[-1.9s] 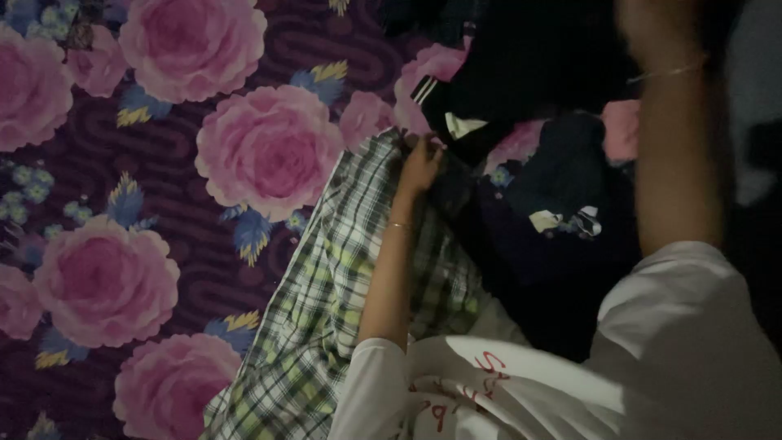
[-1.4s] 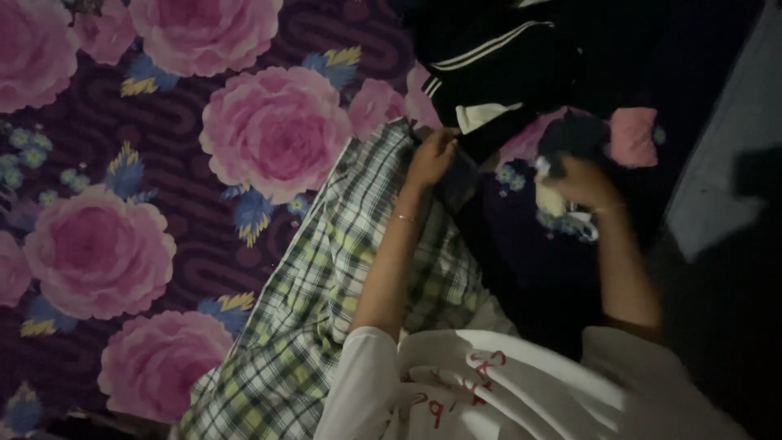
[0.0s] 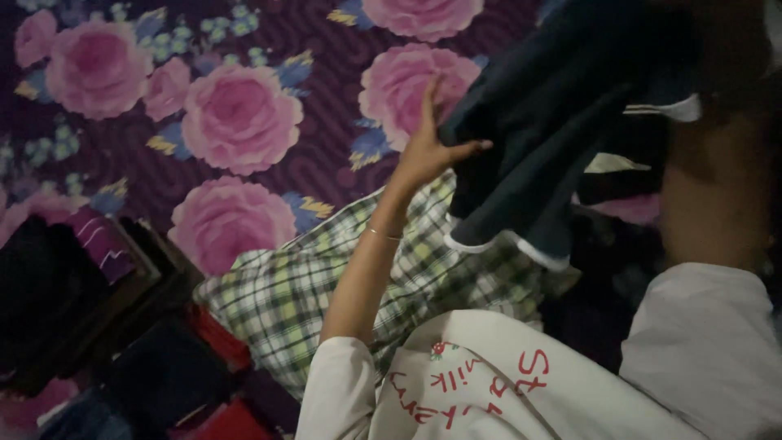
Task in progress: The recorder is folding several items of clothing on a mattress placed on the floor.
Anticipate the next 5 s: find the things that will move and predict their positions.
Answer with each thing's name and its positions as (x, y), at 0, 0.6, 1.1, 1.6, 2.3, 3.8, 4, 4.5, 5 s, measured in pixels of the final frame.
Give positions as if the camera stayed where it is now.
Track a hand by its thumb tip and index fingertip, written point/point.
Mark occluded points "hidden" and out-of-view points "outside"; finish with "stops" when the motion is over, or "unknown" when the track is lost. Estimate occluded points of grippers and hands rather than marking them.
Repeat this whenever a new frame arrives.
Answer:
dark T-shirt with white trim: (556, 116) (410, 103) (422, 95) (381, 159) (354, 162) (324, 154) (328, 156) (330, 165) (333, 171)
left hand: (476, 147)/(440, 84) (257, 158)/(250, 135) (304, 76)/(311, 53) (305, 191)/(312, 196) (290, 205)/(296, 207) (305, 225)/(307, 232) (296, 227)/(298, 230) (314, 236)/(305, 235) (320, 250)/(302, 243)

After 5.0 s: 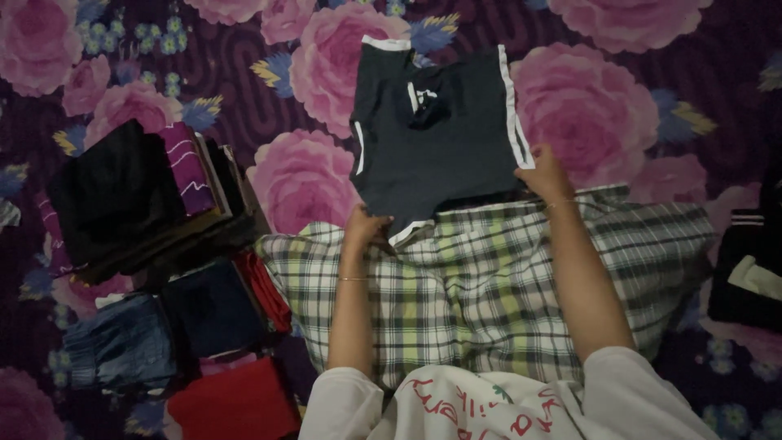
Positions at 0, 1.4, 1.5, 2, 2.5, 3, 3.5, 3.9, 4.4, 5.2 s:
dark T-shirt with white trim: (436, 138) (445, 171) (445, 168) (453, 162) (451, 156) (450, 157) (442, 131) (437, 141) (441, 149) (441, 149)
left hand: (392, 218)/(375, 203) (351, 106)/(351, 115) (352, 102)/(350, 108) (352, 100)/(332, 94) (364, 169)/(351, 179) (353, 176)/(349, 179) (370, 177)/(363, 193) (380, 175)/(383, 165) (423, 194)/(381, 158) (422, 198)/(393, 161)
right hand: (516, 171)/(531, 149) (508, 63)/(515, 73) (513, 56)/(523, 61) (524, 57)/(557, 38) (533, 111)/(533, 126) (521, 140)/(530, 148) (525, 162)/(539, 166) (494, 153)/(517, 118) (482, 163)/(499, 134) (475, 171)/(483, 143)

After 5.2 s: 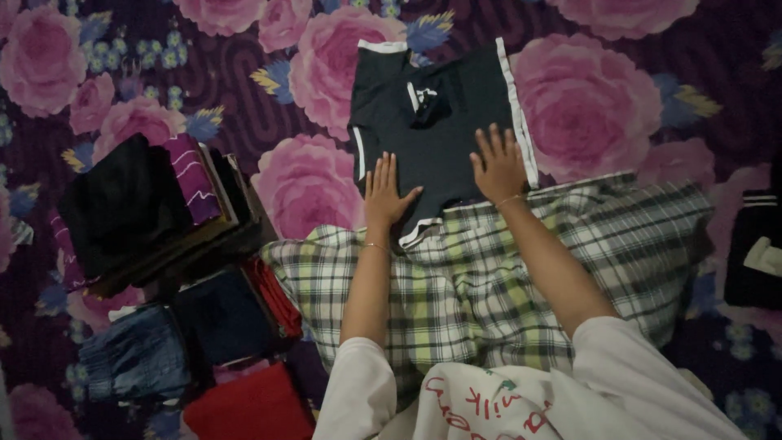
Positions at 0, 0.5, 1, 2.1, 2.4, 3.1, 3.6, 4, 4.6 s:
left hand: (421, 187)/(391, 153) (431, 198)/(391, 152) (432, 188)/(408, 150) (409, 175)/(390, 147) (428, 188)/(424, 158) (427, 185)/(422, 156) (426, 187)/(421, 156) (402, 168)/(385, 144) (406, 170)/(387, 148)
right hand: (470, 157)/(476, 129) (461, 163)/(460, 134) (436, 188)/(425, 162) (464, 160)/(464, 130) (454, 170)/(444, 147) (458, 167)/(450, 143) (439, 191)/(426, 171) (478, 146)/(478, 119) (476, 150)/(478, 123)

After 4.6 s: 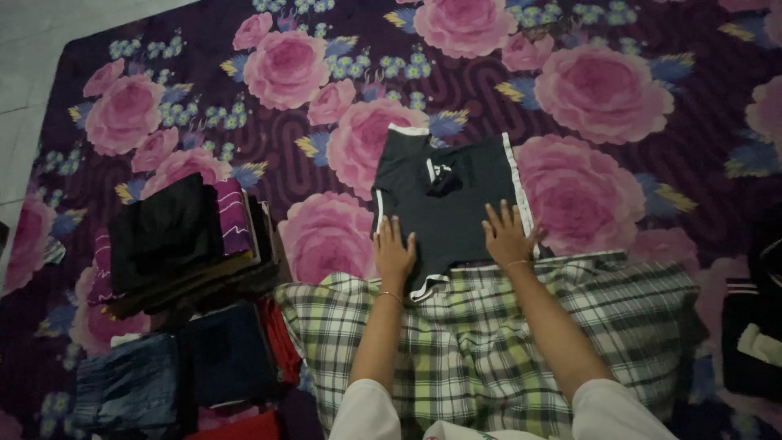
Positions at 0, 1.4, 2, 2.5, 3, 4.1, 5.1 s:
left hand: (416, 235)/(401, 214) (408, 232)/(388, 212) (405, 234)/(393, 214) (417, 241)/(409, 218) (439, 252)/(437, 224) (408, 223)/(391, 202) (431, 170)/(430, 151)
right hand: (480, 225)/(483, 202) (479, 221)/(494, 198) (482, 221)/(494, 199) (469, 233)/(468, 212) (447, 255)/(439, 232) (482, 208)/(487, 187) (471, 178)/(476, 153)

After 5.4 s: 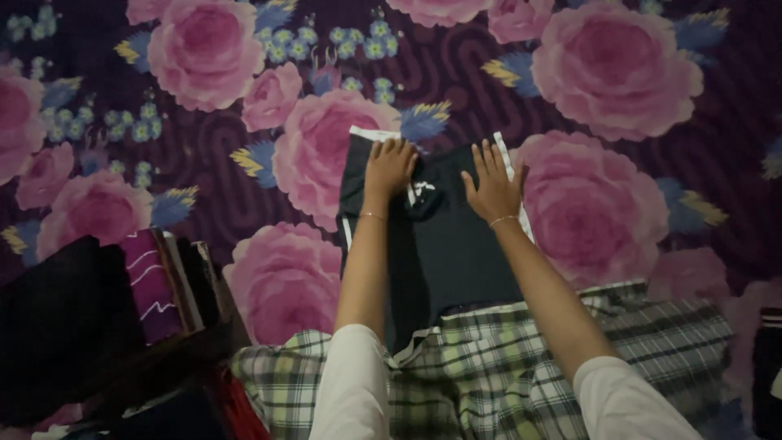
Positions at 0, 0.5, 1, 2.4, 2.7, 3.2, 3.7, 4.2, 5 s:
left hand: (416, 156)/(411, 147) (393, 155)/(376, 139) (357, 166)/(332, 160) (359, 180)/(356, 171) (362, 185)/(359, 177) (386, 195)/(364, 172) (393, 232)/(364, 210) (420, 232)/(406, 204) (424, 240)/(422, 214)
right hand: (463, 173)/(475, 143) (462, 172)/(475, 143) (461, 175)/(480, 142) (462, 174)/(481, 141) (461, 176)/(480, 142) (460, 177)/(479, 143) (454, 216)/(464, 184) (436, 234)/(429, 203) (426, 212)/(423, 203)

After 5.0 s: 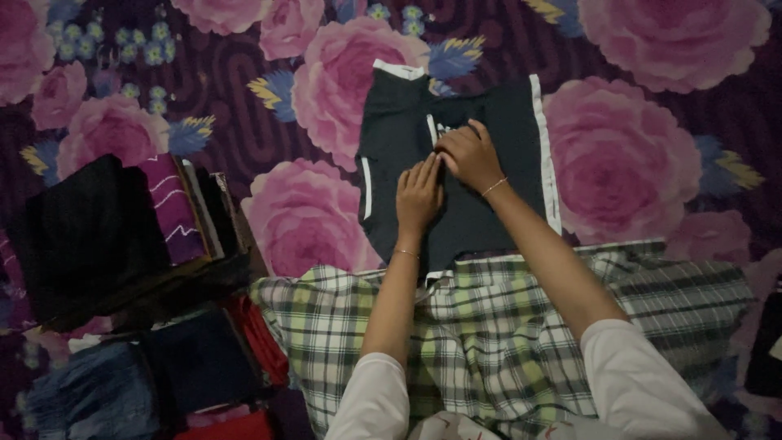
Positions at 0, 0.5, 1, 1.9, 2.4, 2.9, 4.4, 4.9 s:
left hand: (438, 182)/(437, 155) (439, 185)/(438, 158) (439, 184)/(437, 158) (440, 187)/(438, 158) (440, 185)/(438, 154) (436, 146)/(422, 133) (430, 134)/(433, 141) (439, 142)/(438, 149)
right hand: (441, 153)/(439, 144) (440, 144)/(442, 141) (440, 145)/(441, 142) (433, 124)/(437, 119) (452, 149)/(474, 109) (466, 188)/(496, 153) (463, 193)/(493, 158) (462, 192)/(493, 158)

